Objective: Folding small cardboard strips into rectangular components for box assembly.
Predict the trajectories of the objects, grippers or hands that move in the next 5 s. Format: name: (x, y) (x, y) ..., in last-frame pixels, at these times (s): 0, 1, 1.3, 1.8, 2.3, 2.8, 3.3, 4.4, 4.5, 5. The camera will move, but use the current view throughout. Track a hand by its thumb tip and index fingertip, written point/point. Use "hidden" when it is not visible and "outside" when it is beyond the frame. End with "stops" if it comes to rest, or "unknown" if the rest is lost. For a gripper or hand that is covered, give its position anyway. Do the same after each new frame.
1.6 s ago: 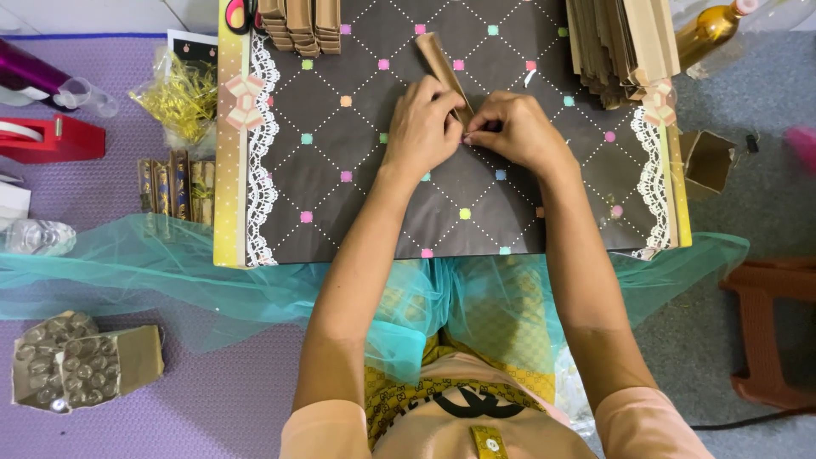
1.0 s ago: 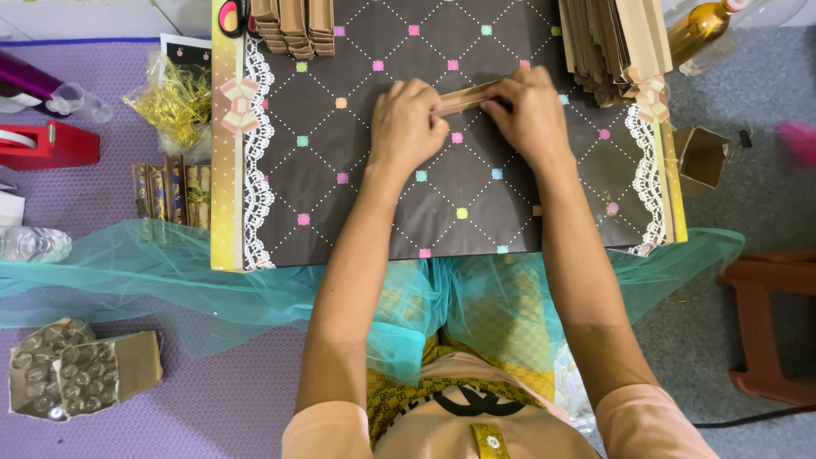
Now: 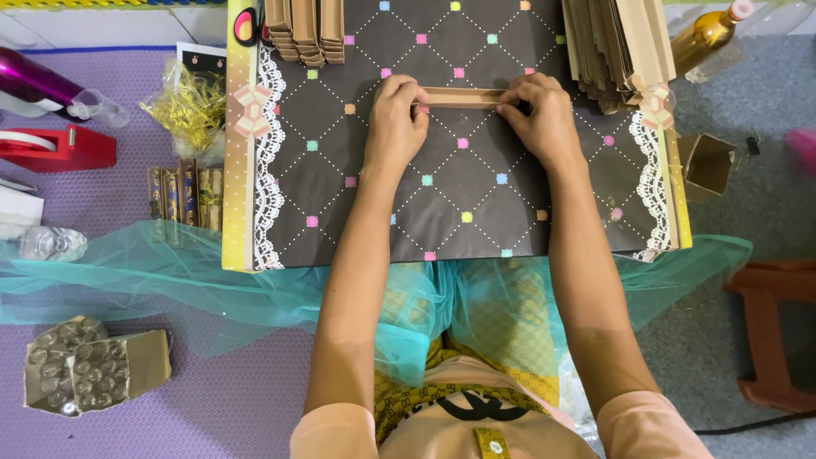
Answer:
folded brown cardboard tray: (462, 98) (466, 113) (467, 114) (465, 107) (464, 102) (469, 104) (481, 101) (466, 107) stops
left hand: (412, 109)/(423, 102) (447, 124)/(448, 118) (462, 120)/(461, 120) (434, 110)/(438, 109) (418, 106)/(426, 103) (421, 111)/(428, 92) (452, 131)/(450, 120) (433, 119)/(436, 113) (438, 120)/(439, 115) (449, 119)/(449, 116)
right hand: (499, 108)/(502, 100) (479, 123)/(483, 114) (468, 125)/(472, 119) (489, 118)/(493, 109) (504, 111)/(504, 98) (492, 115)/(494, 108) (483, 110)/(479, 100) (490, 119)/(489, 112) (483, 117)/(487, 113) (477, 120)/(480, 110)

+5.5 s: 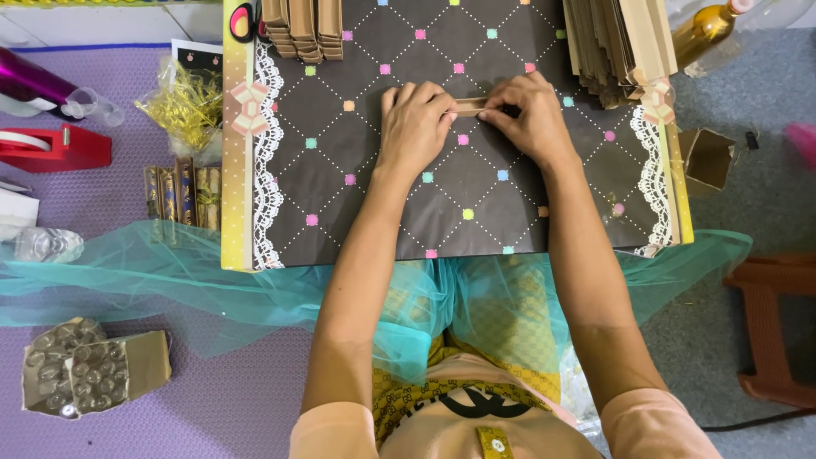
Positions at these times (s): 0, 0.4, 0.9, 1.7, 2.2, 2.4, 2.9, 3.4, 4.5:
folded brown cardboard tray: (467, 107) (460, 111) (446, 69) (464, 102) (464, 105) (461, 109) (439, 72) (488, 81) (462, 100)
left hand: (450, 114)/(451, 111) (449, 117)/(453, 115) (464, 112)/(456, 114) (447, 115)/(447, 110) (450, 117)/(450, 111) (449, 119)/(450, 112) (451, 122)/(459, 108) (451, 126)/(450, 120) (418, 111)/(423, 108)
right hand: (478, 114)/(486, 108) (473, 131)/(479, 119) (468, 126)/(470, 121) (474, 109)/(480, 101) (473, 118)/(481, 113) (473, 125)/(480, 118) (467, 124)/(468, 121) (476, 118)/(469, 106) (491, 105)/(494, 99)

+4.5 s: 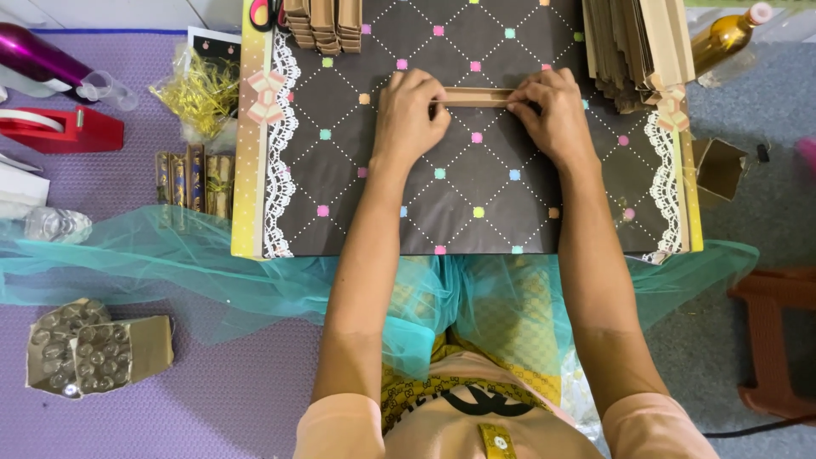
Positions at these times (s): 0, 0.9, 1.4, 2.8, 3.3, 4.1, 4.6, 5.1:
folded brown cardboard tray: (478, 98) (483, 109) (476, 102) (296, 7) (307, 1) outside stops
creased cardboard strip with end tabs: (667, 38) (667, 38) (667, 38) (667, 38) (667, 38) (669, 18) (677, 25) (676, 26)
left hand: (434, 107)/(439, 104) (475, 116)/(474, 118) (451, 107)/(452, 107) (326, 16)/(321, 9) (339, 19)/outside (581, 89)/(621, 58) (593, 88)/(647, 36) (605, 82)/(638, 29)
right hand: (507, 104)/(510, 99) (480, 120)/(486, 117) (496, 108)/(500, 103) (508, 83)/(519, 69) (515, 79)/(525, 71) (649, 55)/(644, 57) (685, 50)/(685, 34) (697, 57)/(709, 32)

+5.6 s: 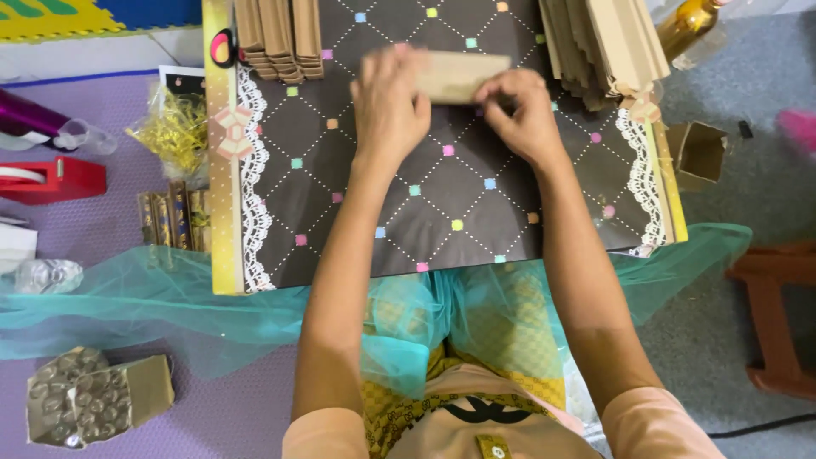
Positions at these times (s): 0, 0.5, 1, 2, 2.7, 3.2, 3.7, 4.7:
creased cardboard strip with end tabs: (456, 78) (453, 88) (451, 86) (442, 87) (433, 86) (435, 102) stops
left hand: (415, 96)/(423, 55) (432, 135)/(440, 112) (430, 134)/(420, 100) (387, 120)/(374, 93) (420, 124)/(425, 108) (413, 116)/(411, 120) (408, 122)/(398, 116) (400, 124)/(414, 82)
right hand: (492, 98)/(481, 99) (476, 120)/(453, 104) (466, 121)/(485, 78) (469, 115)/(495, 81) (467, 111)/(464, 99) (466, 114)/(487, 114) (466, 118)/(485, 115) (483, 107)/(470, 92)

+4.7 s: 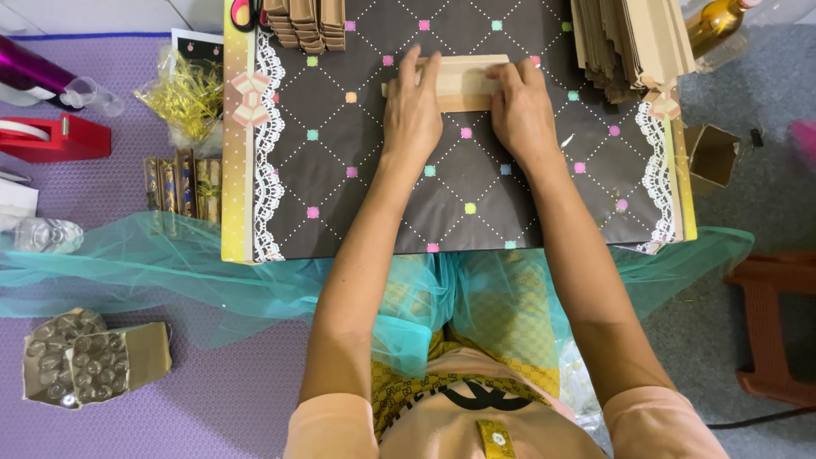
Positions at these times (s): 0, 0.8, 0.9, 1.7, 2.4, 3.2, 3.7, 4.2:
left hand: (418, 104)/(436, 61) (451, 106)/(457, 93) (450, 110)/(458, 90) (454, 107)/(454, 95) (461, 112)/(455, 76) (444, 97)/(445, 96) (455, 101)/(450, 102) (452, 101)/(451, 103)
right hand: (505, 92)/(493, 75) (490, 97)/(473, 91) (488, 98)/(472, 91) (488, 93)/(483, 81) (473, 104)/(473, 76) (478, 99)/(481, 95) (485, 93)/(483, 84) (488, 89)/(483, 91)

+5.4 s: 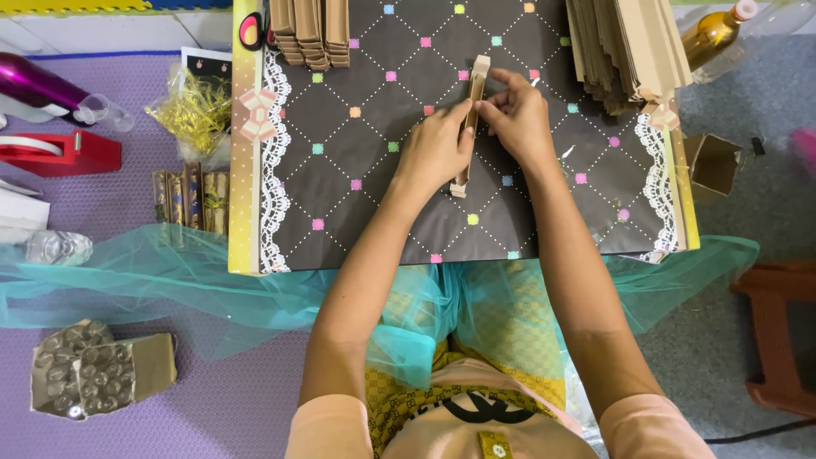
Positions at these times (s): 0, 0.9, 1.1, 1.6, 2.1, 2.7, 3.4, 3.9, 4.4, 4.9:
creased cardboard strip with end tabs: (471, 126) (466, 135) (471, 137) (470, 143) (470, 150) (470, 157) (471, 161) (470, 162) (475, 154) (481, 105)
left hand: (469, 132)/(470, 103) (457, 139)/(462, 92) (463, 142)/(463, 95) (464, 126)/(464, 107) (455, 131)/(468, 97) (457, 136)/(455, 89) (458, 140)/(465, 100) (458, 140)/(464, 100) (442, 121)/(451, 97) (445, 128)/(455, 84)
right hand: (480, 106)/(487, 75) (478, 116)/(465, 113) (479, 119)/(470, 97) (476, 125)/(476, 92) (472, 122)/(464, 101) (476, 112)/(469, 104) (473, 112)/(472, 113) (474, 112)/(470, 114) (460, 127)/(471, 100) (466, 119)/(468, 98)

